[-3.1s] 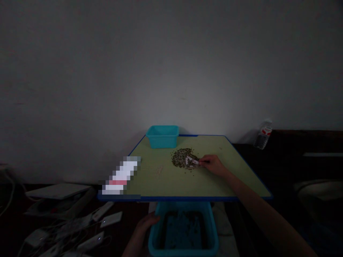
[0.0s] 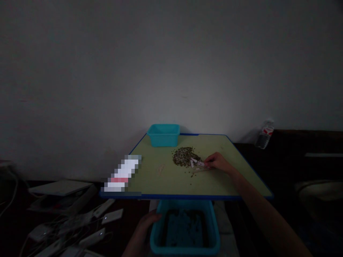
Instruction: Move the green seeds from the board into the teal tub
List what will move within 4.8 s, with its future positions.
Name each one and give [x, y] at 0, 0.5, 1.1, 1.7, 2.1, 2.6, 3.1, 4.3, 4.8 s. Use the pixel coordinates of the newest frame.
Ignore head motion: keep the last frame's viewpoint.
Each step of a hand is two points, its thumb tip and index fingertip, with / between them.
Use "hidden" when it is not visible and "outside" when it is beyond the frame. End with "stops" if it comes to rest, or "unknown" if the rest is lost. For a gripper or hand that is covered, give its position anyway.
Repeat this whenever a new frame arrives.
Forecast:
clear plastic triangle ruler: [197, 164] [198, 164] [201, 169] [202, 173] [194, 181] [190, 183] [199, 172] [197, 167] [197, 164]
right hand: [206, 165]/[205, 165] [207, 165]/[206, 165] [210, 170]/[209, 171] [212, 176]/[210, 177] [205, 183]/[203, 185] [202, 186]/[200, 189] [209, 177]/[207, 178] [207, 172]/[205, 173] [205, 169]/[203, 169]

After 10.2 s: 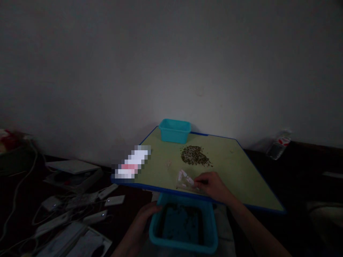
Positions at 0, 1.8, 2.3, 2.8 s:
clear plastic triangle ruler: [185, 180] [209, 154] [207, 154] [203, 155]
teal tub with seeds: [184, 223] hidden [191, 226] [191, 226]
right hand: [198, 184]/[194, 186] [216, 158]/[214, 159] [213, 159]/[212, 160] [212, 160]/[211, 160]

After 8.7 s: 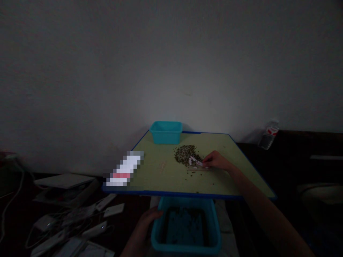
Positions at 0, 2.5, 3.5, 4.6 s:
clear plastic triangle ruler: [195, 163] [208, 168] [187, 183] [202, 154]
right hand: [204, 165]/[202, 165] [218, 172]/[216, 172] [198, 187]/[196, 190] [207, 158]/[207, 159]

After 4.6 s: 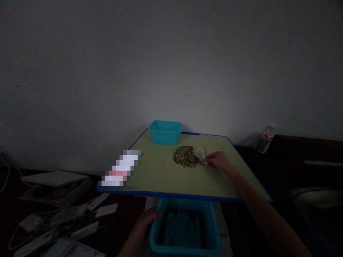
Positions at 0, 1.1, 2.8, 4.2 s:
clear plastic triangle ruler: [200, 155] [192, 155] [190, 163] [190, 164]
right hand: [206, 159]/[205, 160] [201, 159]/[199, 158] [200, 166]/[198, 167] [200, 167]/[198, 167]

